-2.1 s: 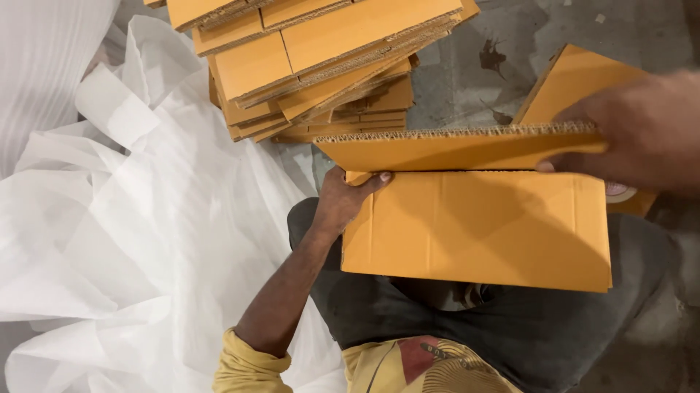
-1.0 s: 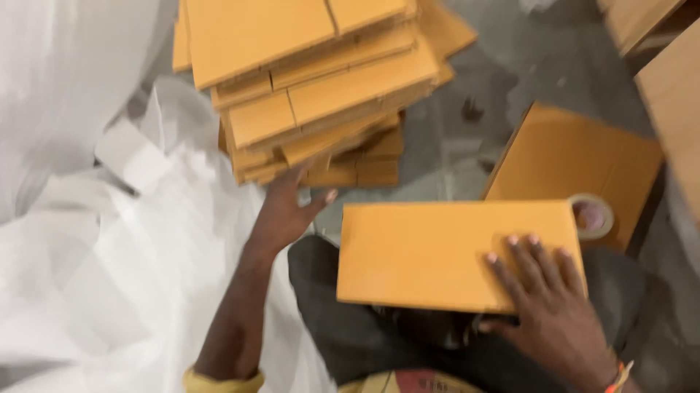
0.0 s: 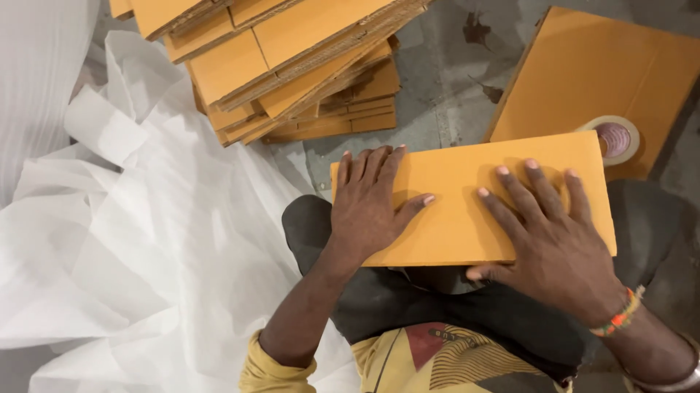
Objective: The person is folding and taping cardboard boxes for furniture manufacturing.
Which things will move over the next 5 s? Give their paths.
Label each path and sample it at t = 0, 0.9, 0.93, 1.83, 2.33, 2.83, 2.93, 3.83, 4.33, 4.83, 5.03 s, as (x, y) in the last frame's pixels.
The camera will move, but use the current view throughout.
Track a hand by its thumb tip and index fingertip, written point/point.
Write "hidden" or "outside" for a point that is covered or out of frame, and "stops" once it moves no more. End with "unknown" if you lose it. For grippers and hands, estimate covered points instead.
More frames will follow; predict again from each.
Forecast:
narrow orange cardboard box: (472, 201) (437, 141) (432, 139) (442, 143) (442, 143) (442, 143) (442, 143) (442, 143) (442, 143) (442, 143) (443, 133)
roll of clear packing tape: (611, 140) (611, 140) (611, 140) (611, 140) (620, 152) (667, 104) (566, 111) (397, 137) (442, 196) (433, 184) (432, 185)
left hand: (435, 203)/(396, 147) (416, 235)/(393, 142) (416, 231)/(390, 139) (457, 13)/(436, 36) (445, 20)/(431, 40) outside/(454, 24) (471, 3)/(470, 25) (423, 25)/(419, 34) (403, 57)/(390, 53) (407, 89)/(397, 84) (396, 99)/(398, 94)
right hand: (474, 270)/(485, 188) (488, 193)/(501, 118) (486, 185)/(499, 109) (586, 146)/(610, 125) (579, 164)/(592, 144) (689, 103)/(697, 87) (629, 91)/(634, 80) (440, 112)/(469, 50) (487, 159)/(482, 133) (466, 143)/(466, 125) (463, 144)/(463, 128)

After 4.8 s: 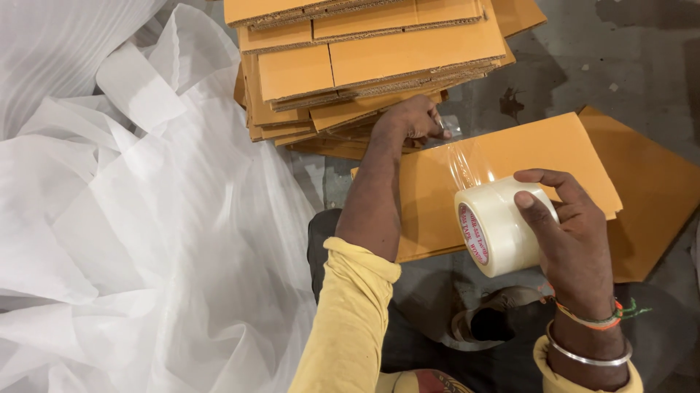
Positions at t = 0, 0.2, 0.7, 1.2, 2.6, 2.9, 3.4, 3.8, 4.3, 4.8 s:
narrow orange cardboard box: (487, 183) (483, 183) (488, 184) (483, 181) (490, 203) (484, 197) (485, 197) (484, 196) (478, 192) (478, 192)
roll of clear packing tape: (505, 225) (503, 226) (505, 230) (504, 233) (511, 271) (507, 266) (492, 296) (493, 296) (483, 287) (478, 289)
left hand: (447, 135)/(438, 128) (432, 141)/(433, 137) (496, 124)/(457, 141) (504, 123)/(486, 144) (490, 152)/(481, 156) (529, 174)/(497, 168) (528, 177)/(485, 172) (526, 171)/(485, 167) (517, 162)/(484, 157) (521, 163)/(477, 137)
right hand: (519, 197)/(518, 181) (516, 197)/(514, 182) (510, 200)/(510, 184) (512, 201)/(511, 185) (524, 247)/(512, 253) (528, 245)/(505, 255) (519, 291)/(504, 302) (519, 309)/(509, 294) (504, 289)/(499, 293) (499, 291)/(493, 293)

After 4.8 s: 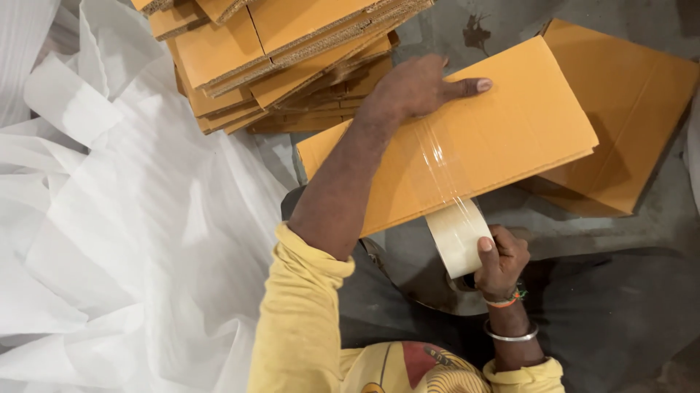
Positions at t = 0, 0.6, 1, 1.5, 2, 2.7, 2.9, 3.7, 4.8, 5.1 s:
narrow orange cardboard box: (446, 136) (464, 141) (464, 141) (464, 141) (464, 141) (461, 132) (449, 128) (459, 127) (442, 142) (464, 164)
roll of clear packing tape: (460, 238) (462, 263) (465, 267) (470, 265) outside (630, 183) (620, 174) (652, 181) stops
left hand: (485, 94)/(438, 75) (550, 273)/(531, 247) (507, 258)/(507, 244) (475, 235)/(470, 225) (453, 213)/(448, 217) (458, 230)/(486, 205) (489, 253)/(531, 217) (507, 84)/(469, 47) (479, 63)/(432, 76) (497, 100)/(468, 105)
right hand: (483, 235)/(479, 237) (489, 230)/(492, 214) (485, 253)/(496, 217) (474, 246)/(471, 247) outside (591, 182)/(628, 151) (627, 179)/(645, 165) (471, 190)/(460, 192) (472, 190)/(459, 194) (491, 193)/(447, 200)

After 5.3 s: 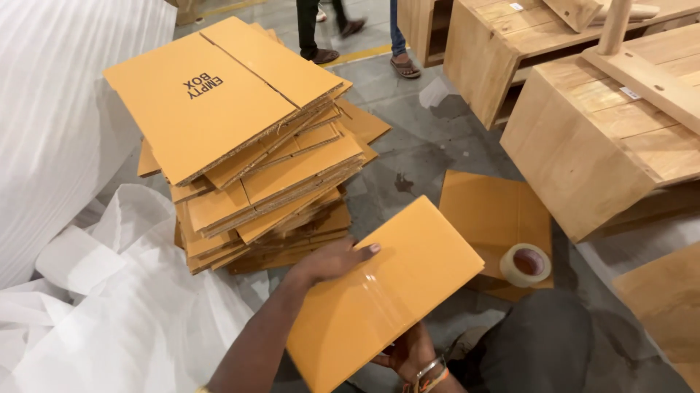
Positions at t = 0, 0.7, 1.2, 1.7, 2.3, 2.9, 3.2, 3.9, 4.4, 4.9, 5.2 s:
narrow orange cardboard box: (377, 293) (380, 165) (386, 224) (358, 263) (341, 290) (335, 280) (341, 281) (341, 275) (346, 281) (348, 287) (351, 287)
left hand: (378, 248)/(357, 252) (296, 228)/(313, 202) (311, 225)/(328, 221) (332, 270)/(324, 244) (311, 263)/(318, 242) (318, 252)/(313, 238) (323, 248)/(315, 236) (321, 249)/(313, 235) (281, 259)/(266, 240) (247, 274)/(249, 289) (318, 306)/(330, 300)
right hand: (416, 302)/(382, 312) (412, 272)/(413, 243) (430, 253)/(418, 228) (402, 277)/(405, 263) (472, 223)/(477, 213) (392, 281)/(399, 263) (382, 282)/(392, 280) (409, 233)/(408, 235) (414, 212)/(411, 216) (420, 211)/(418, 215) (425, 212)/(417, 226)

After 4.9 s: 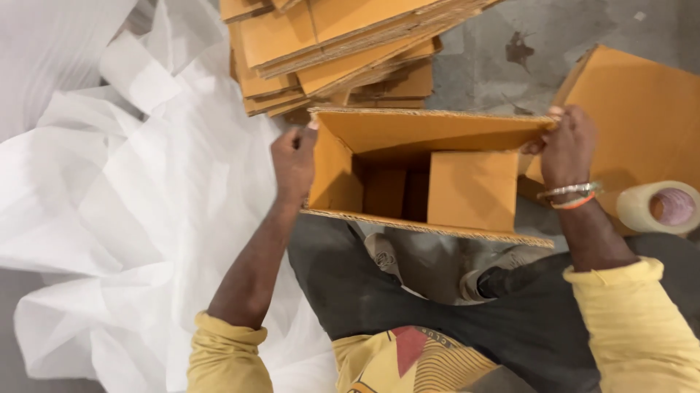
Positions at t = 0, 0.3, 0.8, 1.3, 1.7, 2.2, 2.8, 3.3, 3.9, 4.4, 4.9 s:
narrow orange cardboard box: (424, 177) (428, 178) (424, 172) (416, 144) (426, 165) (421, 171) (432, 172) (435, 176) (430, 191) (431, 199) (435, 194)
left hand: (314, 126)/(313, 144) (383, 187)/(397, 183) (371, 158)/(387, 161) (292, 140)/(334, 138) (347, 166)/(347, 167) (343, 163)/(342, 168) (354, 178)/(348, 183) (367, 160)/(358, 158) (367, 165)/(358, 158) (328, 199)/(330, 156) (424, 241)/(445, 196)
right hand: (564, 109)/(555, 114) (574, 112)/(548, 129) (435, 234)/(465, 208) (424, 154)/(470, 153) (437, 152)/(457, 137) (476, 144)/(485, 142) (507, 147)/(506, 137) (508, 152)/(515, 143) (468, 126)/(481, 126) (456, 214)/(465, 174) (455, 211)/(467, 175)

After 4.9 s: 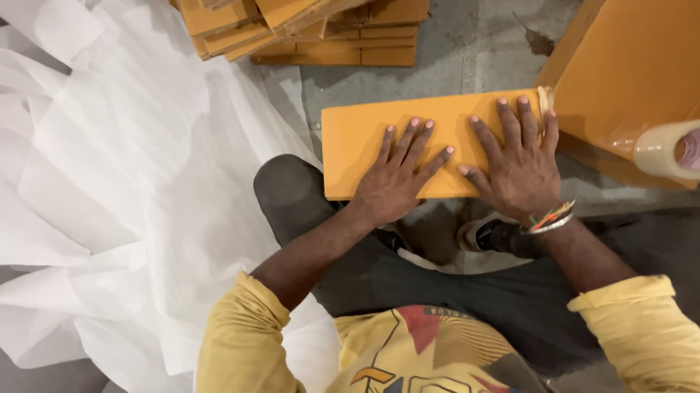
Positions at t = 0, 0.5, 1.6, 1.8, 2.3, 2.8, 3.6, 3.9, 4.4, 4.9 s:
narrow orange cardboard box: (437, 145) (434, 138) (435, 133) (432, 127) (433, 124) (442, 127) (437, 117) (439, 130) (431, 135) (431, 135)
roll of clear packing tape: (672, 151) (672, 151) (672, 151) (672, 151) (672, 151) (672, 151) outside (478, 143) (437, 155) (457, 156)
thin strip of cardboard: (545, 102) hidden (562, 75) outside (606, 105) hidden hidden hidden hidden hidden
left hand: (425, 197)/(450, 149) (430, 197)/(450, 145) (428, 192)/(443, 135) (429, 188)/(441, 129) (433, 183)/(439, 123) (434, 186)/(444, 128) (438, 178)/(443, 118) (447, 188)/(434, 118) (429, 137)/(444, 92) (449, 66)/(444, 75)
right hand: (461, 167)/(479, 118) (506, 107)/(540, 76) (565, 87)/(571, 107) (684, 88)/(666, 101) (612, 122)/(616, 127) (650, 218)/(672, 212) (664, 106)/(658, 94) (508, 114)/(504, 112) (452, 119)/(449, 115) (452, 144)/(485, 104)

